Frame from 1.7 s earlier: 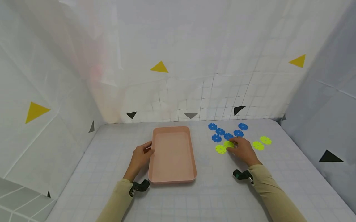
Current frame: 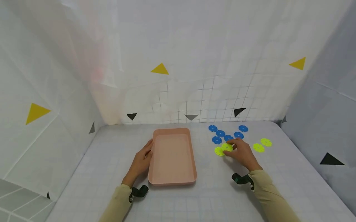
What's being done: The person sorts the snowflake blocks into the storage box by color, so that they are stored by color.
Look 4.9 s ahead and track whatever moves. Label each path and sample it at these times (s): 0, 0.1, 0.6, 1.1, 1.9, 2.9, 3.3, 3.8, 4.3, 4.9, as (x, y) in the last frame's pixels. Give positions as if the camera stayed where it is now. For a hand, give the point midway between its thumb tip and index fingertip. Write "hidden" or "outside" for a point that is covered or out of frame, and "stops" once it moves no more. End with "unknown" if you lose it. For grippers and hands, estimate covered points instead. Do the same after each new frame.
pink rectangular tray: (172, 157) (172, 157) (173, 156) (173, 157) (175, 157) (176, 158) (178, 158) (182, 160) stops
neon yellow snowflake block: (227, 147) (226, 147) (223, 144) (217, 141) (204, 135) (185, 135) (182, 136) (178, 136) (173, 138) (170, 140)
left hand: (156, 147) (156, 147) (156, 147) (157, 147) (159, 148) (161, 149) (162, 149) (165, 150) stops
right hand: (228, 148) (228, 148) (225, 144) (218, 142) (205, 136) (186, 136) (183, 137) (180, 137) (175, 139) (172, 140)

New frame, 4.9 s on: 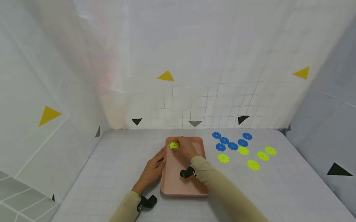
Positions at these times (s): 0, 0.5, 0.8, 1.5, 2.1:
right hand: (176, 145) (175, 145) (175, 146) (181, 144) (194, 141)

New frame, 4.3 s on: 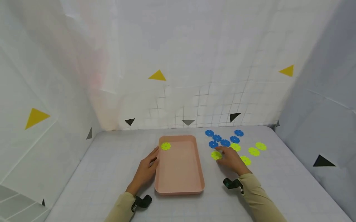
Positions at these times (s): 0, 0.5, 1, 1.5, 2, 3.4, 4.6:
neon yellow snowflake block: (216, 155) (218, 157) (219, 158) (219, 159) (219, 159) (217, 145) (197, 139)
right hand: (219, 156) (220, 157) (219, 161) (220, 163) (219, 162) (217, 145) (198, 139)

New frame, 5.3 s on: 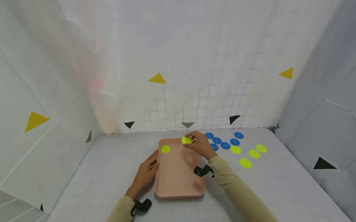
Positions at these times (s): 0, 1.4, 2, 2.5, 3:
neon yellow snowflake block: (187, 141) (177, 145) (176, 147) stops
right hand: (188, 141) (179, 147) (178, 148) stops

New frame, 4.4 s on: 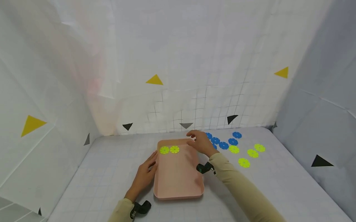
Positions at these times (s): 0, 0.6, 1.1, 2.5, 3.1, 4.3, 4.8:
neon yellow snowflake block: (234, 149) (234, 149) hidden (234, 149) (234, 150) (231, 148) (220, 145)
right hand: (190, 139) (206, 139) (219, 141) (237, 151) (237, 150) (233, 148) (222, 146)

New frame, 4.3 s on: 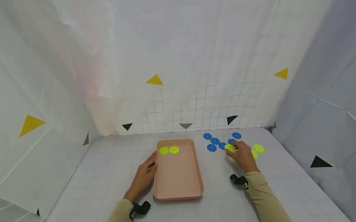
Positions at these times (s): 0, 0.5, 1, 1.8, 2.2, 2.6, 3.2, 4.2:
neon yellow snowflake block: (230, 148) (220, 145) (208, 145) (193, 143) (188, 144) (185, 146) stops
right hand: (232, 148) (222, 146) (210, 145) (195, 145) (190, 146) (186, 148) (186, 148) (188, 151)

